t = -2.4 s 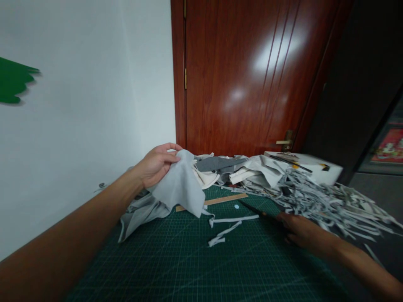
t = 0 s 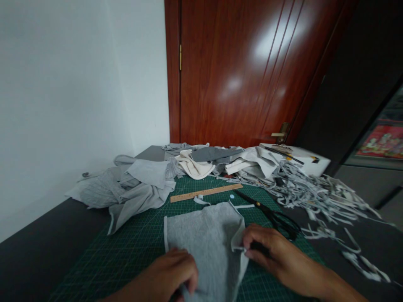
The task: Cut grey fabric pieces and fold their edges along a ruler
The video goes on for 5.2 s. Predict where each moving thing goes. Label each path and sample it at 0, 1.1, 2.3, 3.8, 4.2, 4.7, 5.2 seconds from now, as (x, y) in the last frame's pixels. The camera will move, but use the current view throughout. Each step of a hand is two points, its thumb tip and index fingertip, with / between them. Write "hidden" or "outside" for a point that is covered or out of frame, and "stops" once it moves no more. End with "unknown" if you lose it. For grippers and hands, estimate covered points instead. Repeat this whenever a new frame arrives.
light grey fabric panel: (207, 247) (214, 265) (195, 250) (187, 243) (189, 245) (187, 256) (189, 252)
left hand: (178, 293)/(188, 286) (167, 204)/(146, 207) (210, 252)/(222, 227) (208, 261)/(229, 245) (208, 274)/(225, 242) (166, 219)/(165, 216) (167, 219)/(170, 206)
right hand: (248, 249)/(247, 255) (239, 197)/(240, 190) (222, 210)/(228, 220) (210, 215)/(208, 196) (197, 273)/(201, 222) (198, 280)/(198, 229) (199, 281)/(198, 234)

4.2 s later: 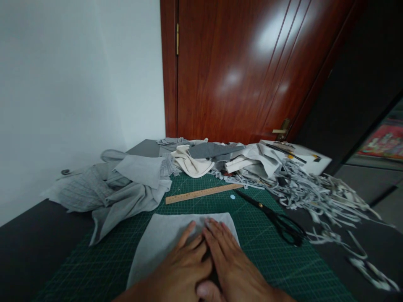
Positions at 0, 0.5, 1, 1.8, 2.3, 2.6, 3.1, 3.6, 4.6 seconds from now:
light grey fabric panel: (186, 256) (184, 269) (185, 265) (198, 249) (198, 243) (200, 241) (196, 244) stops
left hand: (208, 291)/(228, 252) (159, 226)/(158, 222) (160, 227)/(165, 211) (159, 212)/(163, 198) (161, 280)/(173, 269) (141, 263)/(157, 266) (142, 255)/(144, 251) (146, 244)/(138, 230) (170, 210)/(167, 209)
right hand: (195, 289)/(200, 229) (196, 297)/(196, 237) (197, 298)/(196, 241) outside/(159, 296) (164, 267)/(166, 282) (165, 281)/(168, 288) outside outside outside/(156, 299)

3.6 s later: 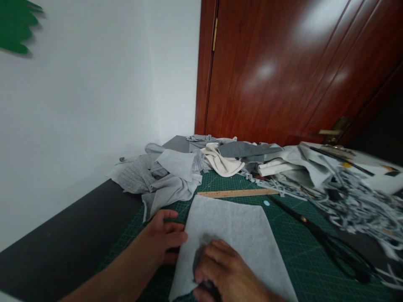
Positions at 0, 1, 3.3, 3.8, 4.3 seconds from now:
light grey fabric panel: (230, 243) (230, 242) (228, 248) (233, 248) (219, 238)
left hand: (188, 230)/(177, 215) (207, 203)/(202, 201) (184, 203)/(194, 202) (225, 210)/(233, 210) (250, 246)/(257, 224)
right hand: (196, 292)/(195, 286) (186, 301)/(192, 281) unknown

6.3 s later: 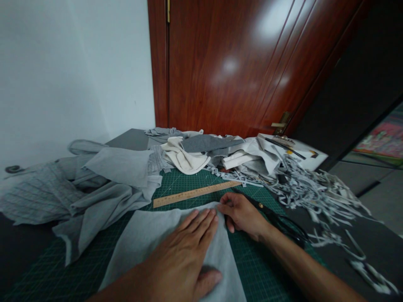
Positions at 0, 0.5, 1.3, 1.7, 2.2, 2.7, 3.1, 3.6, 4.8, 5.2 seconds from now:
wooden ruler: (198, 192) (198, 192) (198, 192) (198, 192) (198, 192) (198, 192) (198, 192) (198, 192) (196, 176) (196, 245)
light grey fabric panel: (176, 252) (176, 254) (180, 258) (179, 257) (179, 255) (179, 257) (180, 257) (180, 262) stops
right hand: (216, 206)/(220, 208) (226, 266)/(223, 236) (239, 244)/(236, 249) (213, 209)/(213, 209) (217, 206)/(217, 205) outside/(210, 213) outside/(211, 215) outside/(210, 218) (235, 201)/(232, 201) (234, 199)/(234, 200)

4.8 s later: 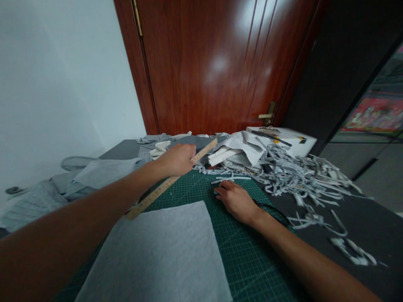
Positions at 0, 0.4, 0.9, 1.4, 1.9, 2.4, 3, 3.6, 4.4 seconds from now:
wooden ruler: (173, 178) (171, 240) (178, 247) (176, 243) (175, 243) (175, 243) (175, 243) (186, 241) (192, 245)
left hand: (193, 161)/(193, 161) (184, 205)/(191, 179) (184, 215)/(188, 189) (176, 220)/(181, 200) (151, 258)/(163, 223) (152, 252)/(165, 219) (151, 253)/(191, 226) (185, 246)/(191, 259) outside/(204, 209)
right hand: (218, 197)/(216, 197) (217, 195)/(218, 196) (218, 194)/(215, 195) (207, 198)/(205, 199) (204, 205)/(204, 206) (210, 203)/(208, 200) (203, 261)/(202, 212) (205, 260)/(203, 217) (219, 293)/(203, 214)

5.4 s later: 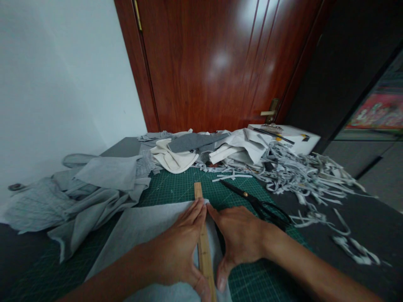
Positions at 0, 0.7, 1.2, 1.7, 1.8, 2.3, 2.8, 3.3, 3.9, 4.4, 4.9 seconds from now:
right hand: (221, 291)/(200, 208) (215, 292)/(203, 208) (223, 294)/(205, 207) (224, 292)/(204, 209) (224, 294)/(202, 205) (217, 286)/(203, 203) (218, 285)/(204, 204) (217, 286)/(205, 207) (216, 286)/(207, 203) (216, 288)/(207, 203) (222, 213)/(216, 210)

